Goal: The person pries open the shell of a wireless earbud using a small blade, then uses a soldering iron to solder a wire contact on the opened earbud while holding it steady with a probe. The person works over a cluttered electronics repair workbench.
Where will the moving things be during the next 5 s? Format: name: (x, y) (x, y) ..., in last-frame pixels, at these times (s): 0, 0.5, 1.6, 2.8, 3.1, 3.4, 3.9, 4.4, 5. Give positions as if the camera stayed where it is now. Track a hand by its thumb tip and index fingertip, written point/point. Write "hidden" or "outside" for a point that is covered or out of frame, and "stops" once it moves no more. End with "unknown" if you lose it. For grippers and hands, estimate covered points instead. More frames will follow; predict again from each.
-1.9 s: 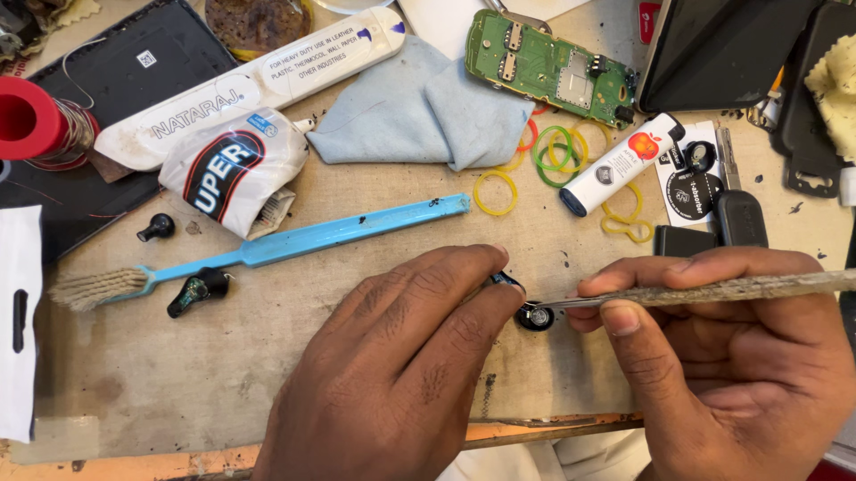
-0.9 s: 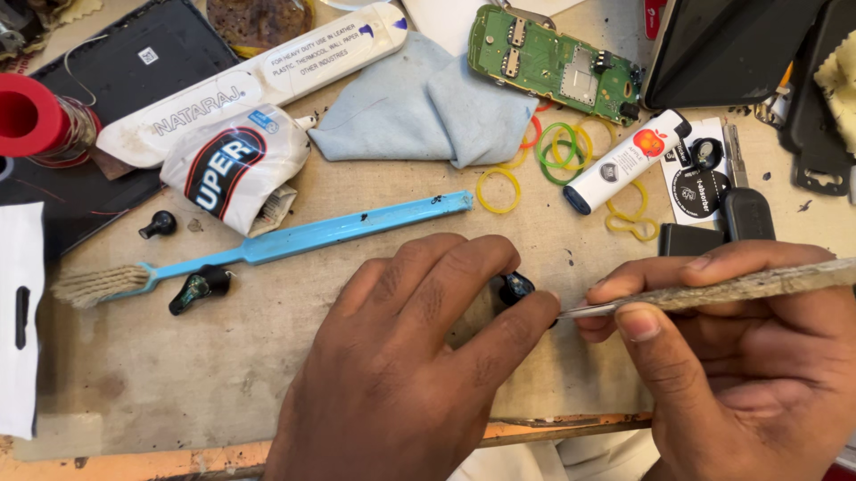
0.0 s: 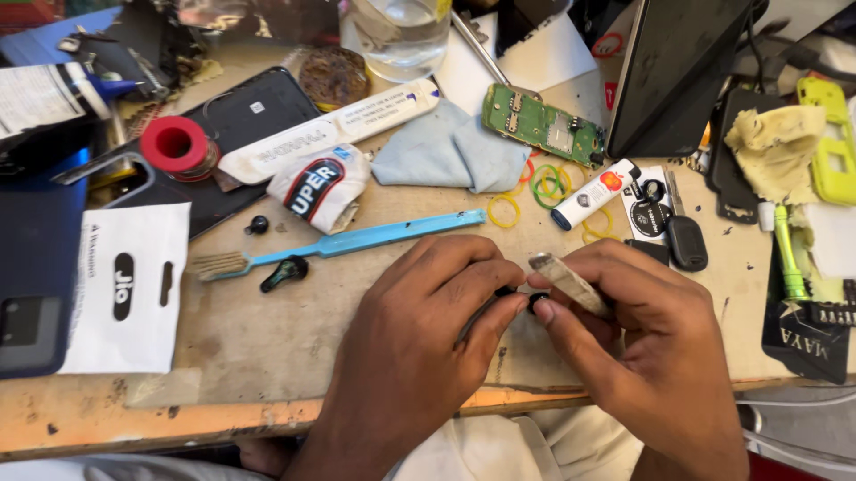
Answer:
metal tweezers with tape-wrapped handle: (572, 285) (555, 271) (583, 251) (585, 272) (566, 279) (619, 307) (596, 338) (670, 316) (693, 362)
opened black wireless earbud: (527, 298) (526, 284) (540, 293) (519, 295) (519, 298) (520, 296) (517, 300) (527, 302) (535, 316)
left hand: (520, 305)/(516, 277) (522, 300)/(514, 270) (526, 315)/(524, 285) (506, 317)/(510, 274) (507, 318)/(510, 277) (508, 313)/(506, 276) (512, 318)/(506, 284) (514, 319)/(512, 282) (499, 343)/(524, 297)
right hand: (551, 309)/(548, 287) (547, 291)/(547, 273) (570, 276)/(566, 279) (539, 293)/(543, 282) (542, 288)/(544, 283) (558, 291)/(561, 288) (530, 302)/(540, 282) (604, 304)/(615, 282) (706, 339)/(672, 353)

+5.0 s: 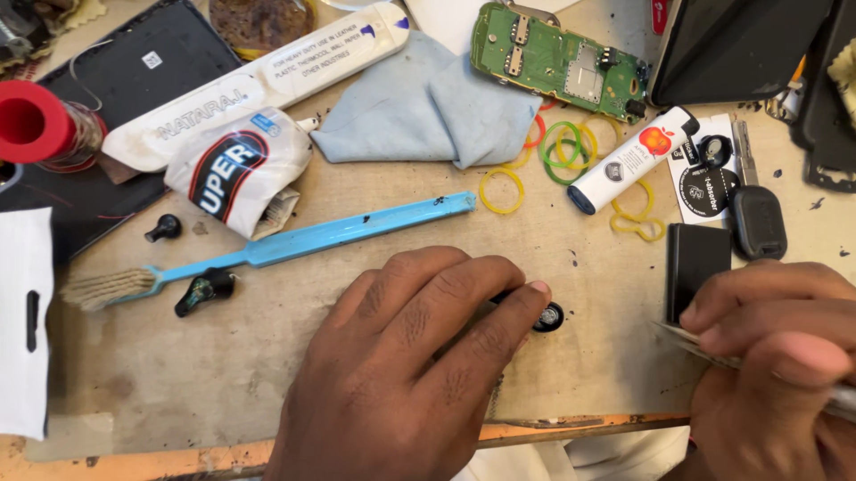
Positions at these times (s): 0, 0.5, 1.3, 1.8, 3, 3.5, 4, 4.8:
metal tweezers with tape-wrapped handle: (749, 366) (757, 378) (736, 354) (716, 354) (728, 281) (693, 193) (636, 153) (685, 157)
opened black wireless earbud: (546, 315) (545, 313) (548, 312) (550, 313) (540, 300) (525, 263) (492, 224) (518, 205)
left hand: (501, 345)/(532, 294) (501, 342)/(531, 287) (509, 340)/(532, 280) (509, 343)/(535, 280) (513, 322)/(523, 263) (549, 296)/(535, 214) (511, 281)/(452, 249) (508, 244)/(489, 207)
right hand: (773, 346)/(719, 347) (689, 344)/(740, 324) (661, 336)/(710, 308) (606, 330)/(622, 309) (588, 296)/(615, 264) (549, 237)/(575, 210) (519, 206)/(543, 181) (554, 201)/(581, 180)

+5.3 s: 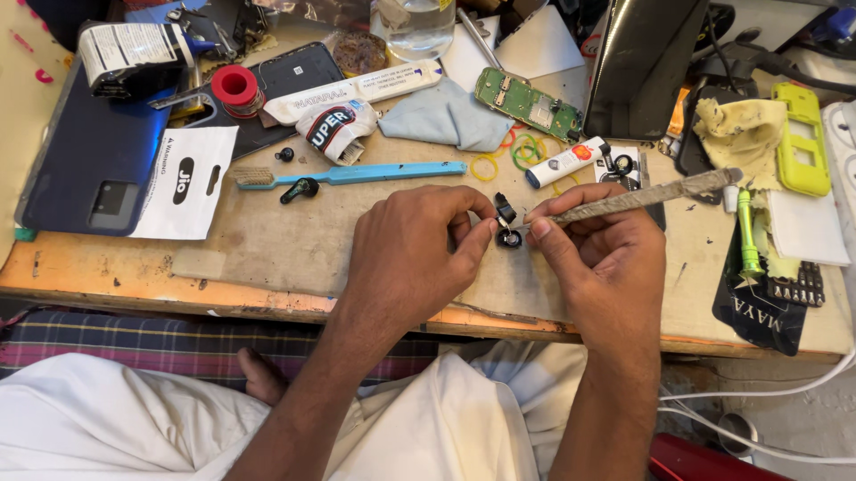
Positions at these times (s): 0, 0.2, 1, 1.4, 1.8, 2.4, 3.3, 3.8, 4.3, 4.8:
metal tweezers with tape-wrapped handle: (631, 200) (636, 207) (653, 225) (655, 225) (654, 224) (658, 225) (657, 224) (666, 228) (667, 231) (569, 249)
opened black wireless earbud: (506, 222) (507, 224) (512, 236) (510, 240) (511, 240) (512, 238) (509, 226) stops
left hand: (485, 235)/(482, 223) (498, 261)/(487, 217) (490, 235)/(515, 212) (494, 234)/(526, 217) (494, 239)/(523, 223) (495, 239)/(521, 223) (499, 255)/(509, 199) (531, 274)/(515, 189) (543, 289)/(514, 190) (494, 100)/(489, 67)
right hand: (535, 223)/(555, 205) (539, 226)/(558, 210) (548, 238)/(570, 220) (543, 240)/(564, 221) (542, 242)/(562, 222) (543, 241)/(565, 222) (548, 235)/(572, 218) (559, 240)/(585, 221) (558, 240)/(586, 223) (502, 247)/(516, 241)

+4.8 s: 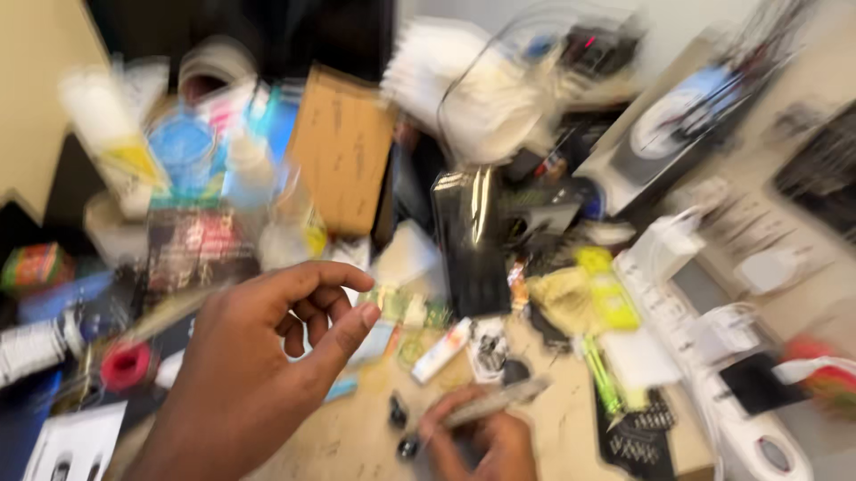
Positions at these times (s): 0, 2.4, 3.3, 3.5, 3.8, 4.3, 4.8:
metal tweezers with tape-wrapped handle: (488, 404) (461, 360) (568, 423) (562, 436) (553, 427) (549, 415) (545, 413)
opened black wireless earbud: (401, 428) (401, 428) (401, 428) (401, 428) (401, 428) (407, 443) (413, 449)
black corded soldering iron: hidden hidden outside outside outside (373, 437) (391, 428)
right hand: (428, 418)/(438, 408) (404, 389)/(413, 378) (478, 440)/(493, 423) (483, 450)/(502, 434) (484, 444)/(503, 435) (481, 441)/(497, 431) (469, 442)/(486, 425)

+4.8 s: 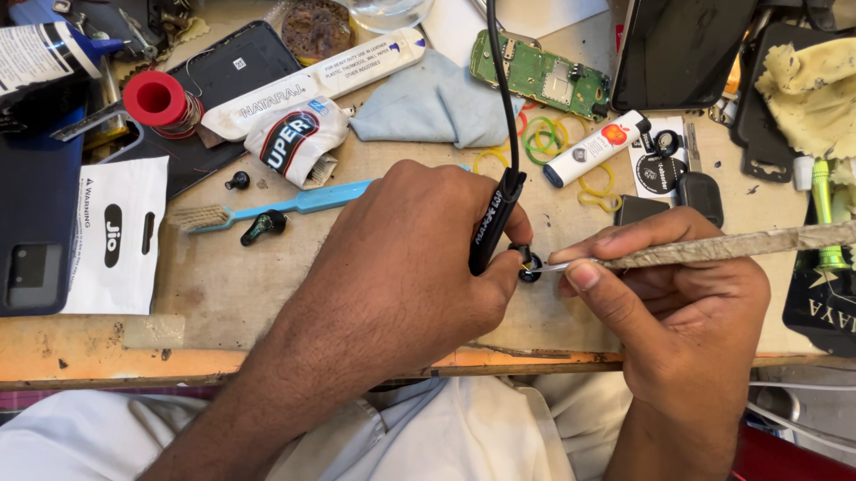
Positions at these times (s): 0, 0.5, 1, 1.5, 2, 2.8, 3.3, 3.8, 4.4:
metal tweezers with tape-wrapped handle: (702, 250) (698, 254) (699, 256) (699, 251) (706, 244) (692, 193) (646, 204) (664, 200) (698, 190)
opened black wireless earbud: (527, 263) (529, 266) (536, 256) (518, 254) (530, 233) stops
black corded soldering iron: (490, 234) (491, 241) (495, 234) (449, 252) (504, 230) (470, 220) (462, 216) (435, 215) (428, 232)
left hand: (504, 270)/(500, 253) (514, 274)/(509, 258) (527, 264)/(515, 249) (495, 265)/(475, 261) (511, 280)/(472, 261) (501, 254)/(476, 233) (521, 247)/(481, 239) (510, 226)/(471, 232) (507, 233)/(475, 242)
right hand: (579, 264)/(607, 250) (573, 274)/(600, 258) (571, 271)/(600, 257) (575, 259)/(607, 244) (592, 236)/(625, 232) (560, 221)/(586, 201) (609, 201)/(619, 193) (623, 195)/(639, 197) (591, 205)/(606, 200)

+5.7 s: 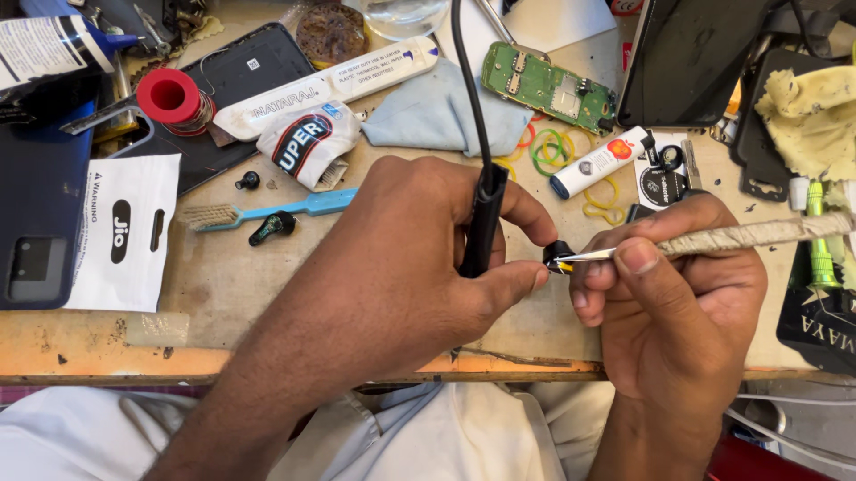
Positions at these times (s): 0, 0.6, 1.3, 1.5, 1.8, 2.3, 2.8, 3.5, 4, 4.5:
metal tweezers with tape-wrapped handle: (716, 239) (725, 247) (716, 260) (711, 260) (720, 252) (711, 248) (709, 248) (713, 308) (701, 339) (699, 363)
opened black wireless earbud: (559, 257) (565, 255) (566, 288) (572, 290) (565, 272) (563, 270) (561, 275) (561, 244) stops
black corded soldering iron: (479, 240) (483, 242) (483, 255) (488, 251) (491, 264) (494, 263) (495, 270) (470, 229) (399, 266) (389, 301)
left hand: (536, 280)/(536, 248) (544, 282)/(533, 255) (546, 277)/(540, 285) (548, 279)/(538, 286) (541, 299)/(572, 253) (533, 301)/(550, 256) (535, 309)/(552, 266) (536, 290)/(552, 183) (449, 315)/(440, 241) (469, 325)/(426, 275)
right hand: (639, 248)/(644, 254) (648, 254)/(647, 253) (645, 265)/(650, 269) (653, 267)/(654, 278) (665, 266)/(662, 272) (672, 269)/(656, 266) (665, 273)/(654, 265) (634, 254)/(663, 270) (624, 291)/(657, 312) (633, 329)/(671, 338)

